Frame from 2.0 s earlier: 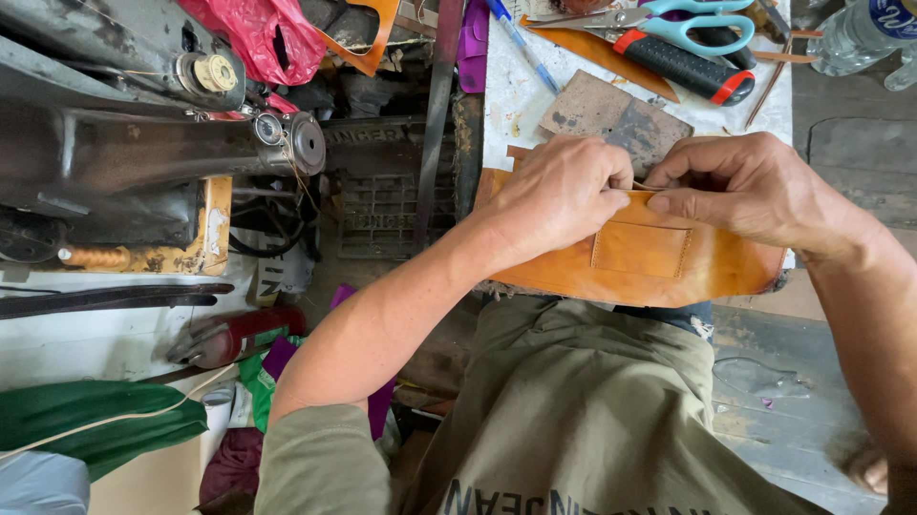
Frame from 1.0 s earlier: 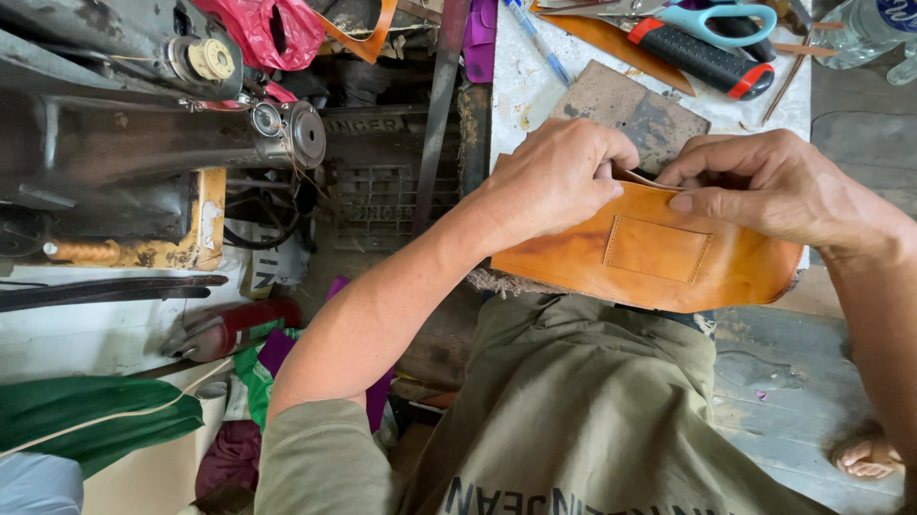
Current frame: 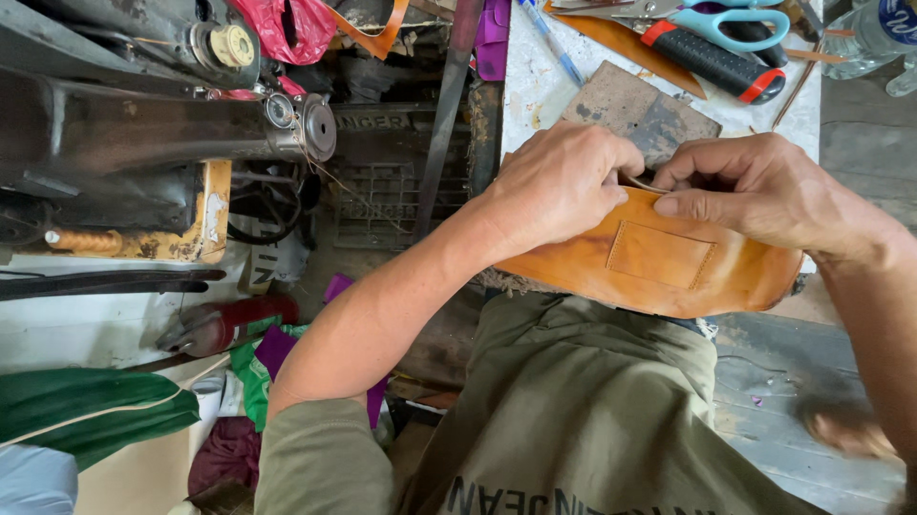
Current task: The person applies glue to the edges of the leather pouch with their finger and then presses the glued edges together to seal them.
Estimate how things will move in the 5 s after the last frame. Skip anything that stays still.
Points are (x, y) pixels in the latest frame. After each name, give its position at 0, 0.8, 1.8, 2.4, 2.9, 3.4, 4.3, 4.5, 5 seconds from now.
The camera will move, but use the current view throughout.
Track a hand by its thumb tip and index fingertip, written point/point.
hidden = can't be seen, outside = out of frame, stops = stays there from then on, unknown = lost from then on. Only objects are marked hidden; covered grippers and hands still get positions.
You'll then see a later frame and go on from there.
left hand: (601, 187)/(617, 210) (603, 190)/(620, 199) (613, 196)/(619, 202) (594, 208)/(610, 183) (599, 201)/(622, 164) (602, 196)/(618, 148) (586, 183)/(588, 139) (590, 181)/(590, 139) (599, 197)/(594, 149)
right hand: (665, 215)/(655, 209) (674, 217)/(669, 216) (657, 217)/(650, 210) (663, 213)/(658, 216) (662, 211)/(648, 208) (653, 208)/(640, 200) (640, 208)/(637, 194) (640, 210)/(631, 190) (657, 219)/(648, 192)

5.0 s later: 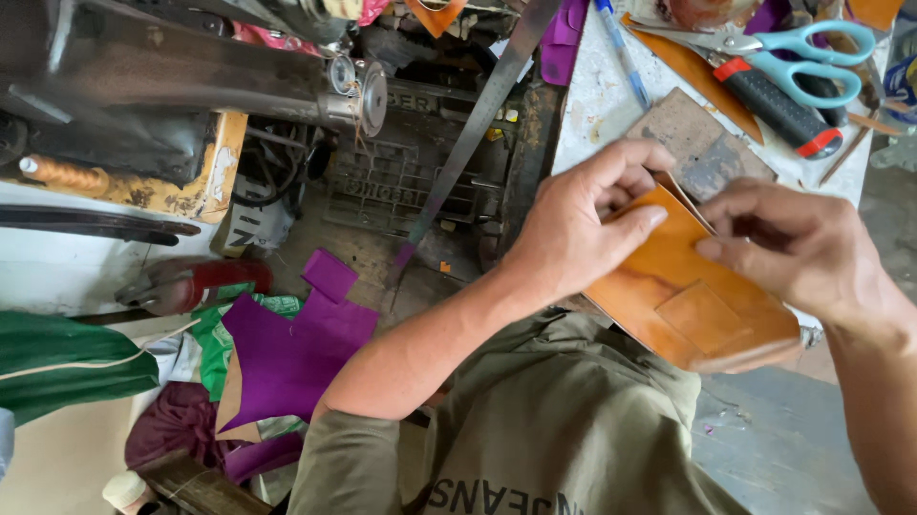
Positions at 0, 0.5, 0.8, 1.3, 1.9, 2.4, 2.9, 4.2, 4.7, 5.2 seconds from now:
orange leather pouch: (688, 286) (728, 266) (718, 235) (698, 239) (620, 229) (645, 205) (511, 112) (596, 233) (592, 242) (597, 253)
gray-brown rectangular block: (699, 149) (699, 149) (699, 149) (699, 149) (699, 149) (699, 149) (718, 154) (829, 226) (777, 241) (733, 197)
left hand: (661, 227)/(672, 179) (735, 202)/(796, 156) (745, 135)/(847, 71) (676, 185)/(732, 125) (541, 234)/(538, 226) (563, 196)/(588, 197) (350, 215)/(388, 163) (531, 320)/(553, 267) (504, 277)/(539, 268) (541, 329)/(565, 283)
right hand: (705, 257)/(699, 228) (761, 243)/(787, 207) (747, 186)/(773, 141) (724, 202)/(743, 185) (697, 311)/(697, 289) (771, 237)/(750, 211) (694, 226)/(731, 165) (892, 201)/(894, 157) (763, 301)/(820, 233) (719, 256)/(701, 191)

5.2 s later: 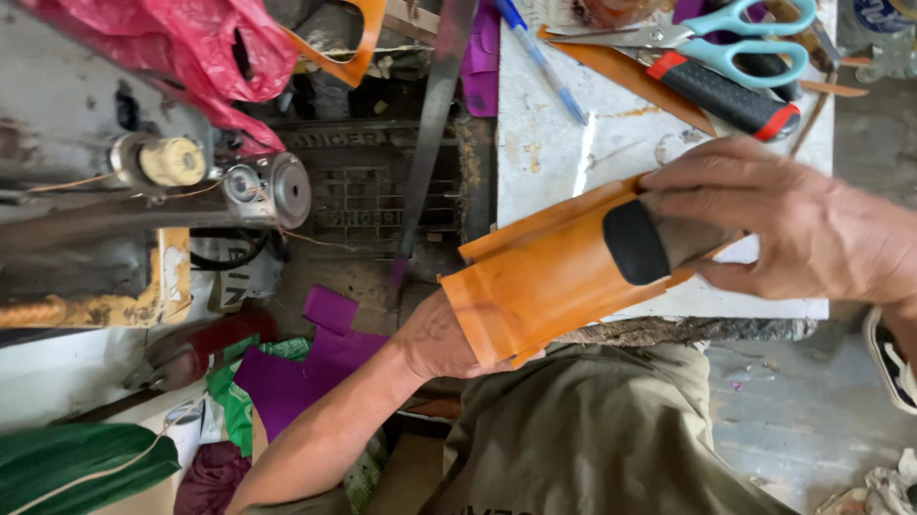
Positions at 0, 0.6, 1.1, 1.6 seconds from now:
orange leather pouch: (573, 269) (587, 255) (556, 283) (581, 261)
gray-brown rectangular block: (685, 232) (666, 215) (585, 211) (529, 219)
left hand: (533, 357)/(547, 308) (540, 351)/(533, 330) (520, 389)/(512, 379) (778, 455)/(782, 456)
right hand: (694, 266)/(659, 205) (695, 244)/(683, 209) (640, 235)/(605, 220) (549, 186)/(524, 194)

